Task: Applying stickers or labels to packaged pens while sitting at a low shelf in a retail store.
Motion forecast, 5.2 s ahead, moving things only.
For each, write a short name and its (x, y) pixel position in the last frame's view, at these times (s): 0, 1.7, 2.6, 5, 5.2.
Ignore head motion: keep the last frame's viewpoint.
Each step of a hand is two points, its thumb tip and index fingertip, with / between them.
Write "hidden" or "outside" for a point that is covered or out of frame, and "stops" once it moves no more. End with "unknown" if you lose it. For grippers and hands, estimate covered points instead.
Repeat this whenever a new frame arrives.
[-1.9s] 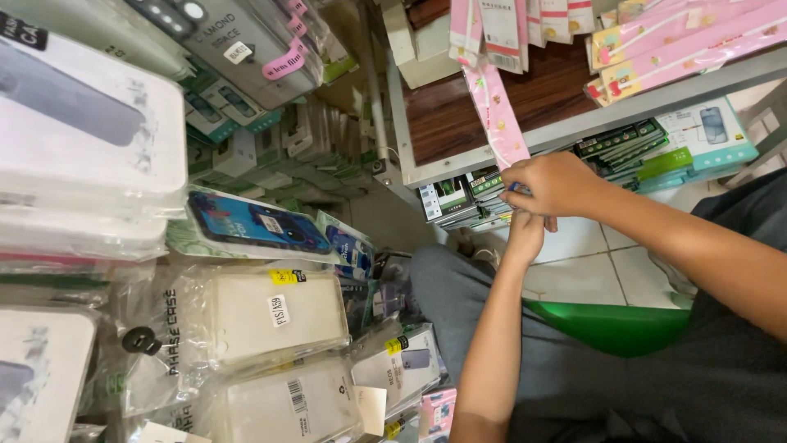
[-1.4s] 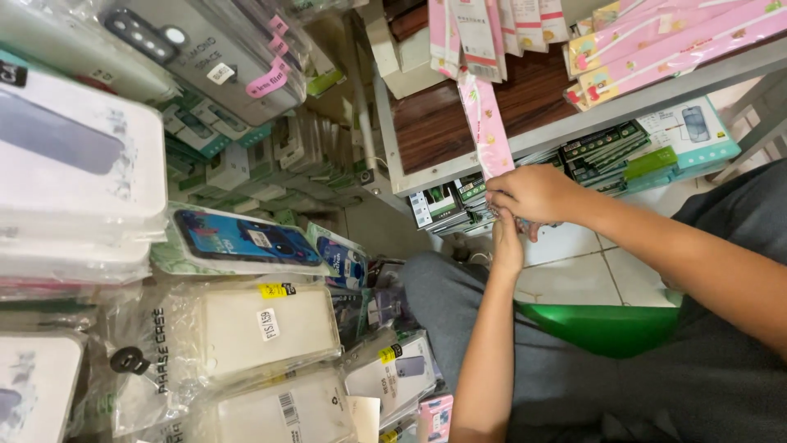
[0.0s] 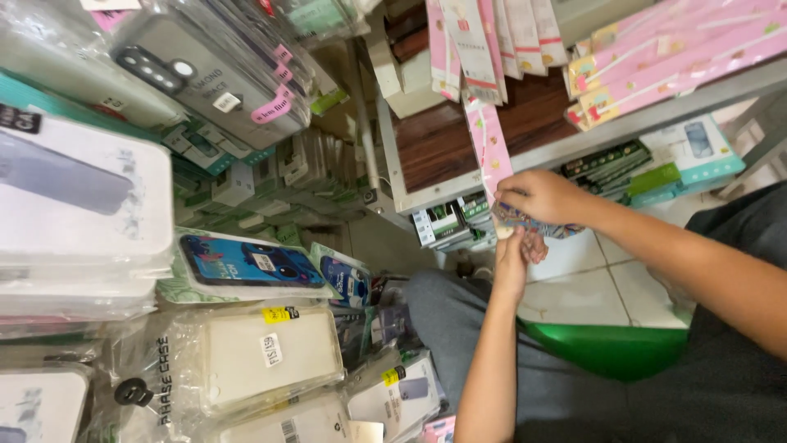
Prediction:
long pink and white pen package: (492, 158) (494, 169) (489, 174) (507, 182) (510, 200)
dark patterned wiping cloth: (539, 223) (508, 105) (511, 117) (474, 130) (500, 145)
left hand: (515, 221)/(535, 254) (525, 238)/(527, 258) (518, 233)/(518, 262) (473, 231)/(532, 222) (498, 226)/(538, 220)
right hand: (501, 200)/(496, 204) (512, 71)/(493, 68) (476, 106)/(491, 115) (463, 111)/(461, 80) (462, 148)/(469, 143)

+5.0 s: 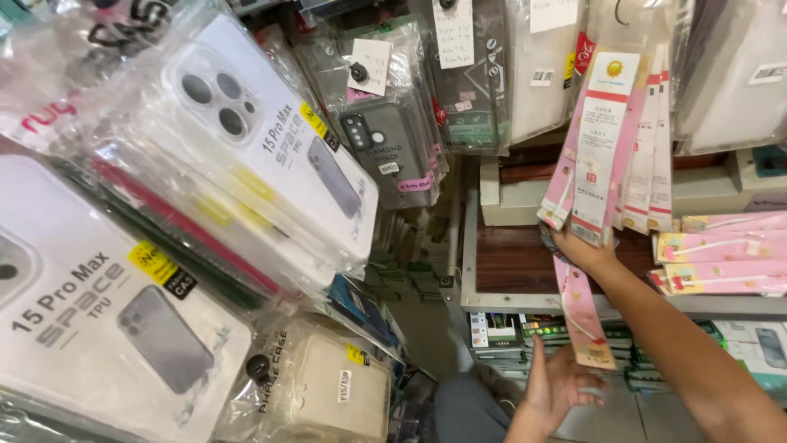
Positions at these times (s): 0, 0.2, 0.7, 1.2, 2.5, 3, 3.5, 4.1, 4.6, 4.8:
long pink and white pen package: (578, 299) (581, 317) (604, 358) (581, 334) (565, 297) (546, 290) (539, 293) (568, 282) (561, 292) (563, 291)
dark patterned wiping cloth: (553, 242) (580, 264) hidden hidden hidden hidden (599, 326) (574, 330) (563, 313) (564, 307)
left hand: (535, 333)/(598, 346) (562, 337)/(605, 346) (581, 356)/(625, 356) (563, 355)/(595, 362) (571, 331)/(558, 303) (533, 319)/(562, 303) (537, 311)/(574, 306) (550, 316)/(588, 332) (545, 320)/(600, 351) (551, 319)/(595, 335)
right hand: (549, 223)/(555, 198) (544, 255)/(549, 252) (562, 305)/(569, 294) (568, 339)/(570, 328) (597, 410)/(604, 398) (550, 371)/(564, 365) (535, 334)/(549, 338) (547, 297)/(560, 299) (537, 276)/(548, 281) (538, 265)/(548, 269)

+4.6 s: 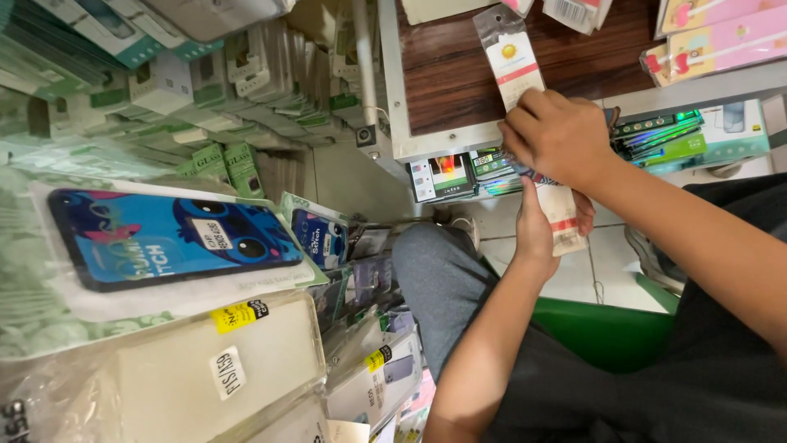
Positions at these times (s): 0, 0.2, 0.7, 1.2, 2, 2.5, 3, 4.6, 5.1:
long pink and white pen package: (534, 133) (537, 131) (532, 137) (519, 126) (534, 134) (532, 130) (532, 121) (547, 141) (554, 121)
dark patterned wiping cloth: (541, 166) (542, 157) (511, 97) (487, 65) (533, 146) (565, 160) (556, 233) (497, 65) hidden
left hand: (514, 173)/(581, 199) (522, 172)/(578, 183) (516, 168)/(572, 182) (508, 167)/(566, 175) (512, 161)/(572, 162) (515, 163)/(573, 157) (530, 169)/(583, 169) (538, 169)/(580, 170) (541, 161)/(591, 168)
right hand: (504, 120)/(520, 124) (505, 103)/(519, 107) (490, 45)/(501, 40) (478, 15)/(496, 19) (528, 132)/(522, 99) (577, 177)/(556, 134) (565, 250)/(545, 222) (497, 54)/(498, 29) unknown

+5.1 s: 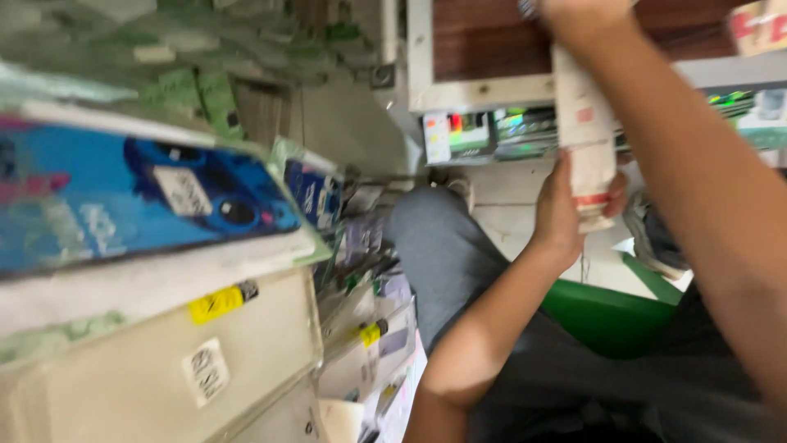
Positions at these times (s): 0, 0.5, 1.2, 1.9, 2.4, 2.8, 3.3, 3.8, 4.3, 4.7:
long pink and white pen package: (583, 105) (572, 113) (588, 85) (590, 117) (585, 101) (570, 106) (528, 101) (546, 87) (578, 82) (612, 102)
dark patterned wiping cloth: hidden hidden (574, 154) (564, 55) outside outside (592, 191) (598, 162) (604, 134) (608, 111)
left hand: (560, 149)/(615, 162) (553, 151)/(603, 164) (552, 159)/(566, 146) (576, 141)/(609, 157) (556, 144)/(602, 166) (561, 155)/(578, 164) (487, 148)/(524, 149) (541, 150)/(568, 153) (555, 158)/(562, 162) (577, 162)/(618, 183)

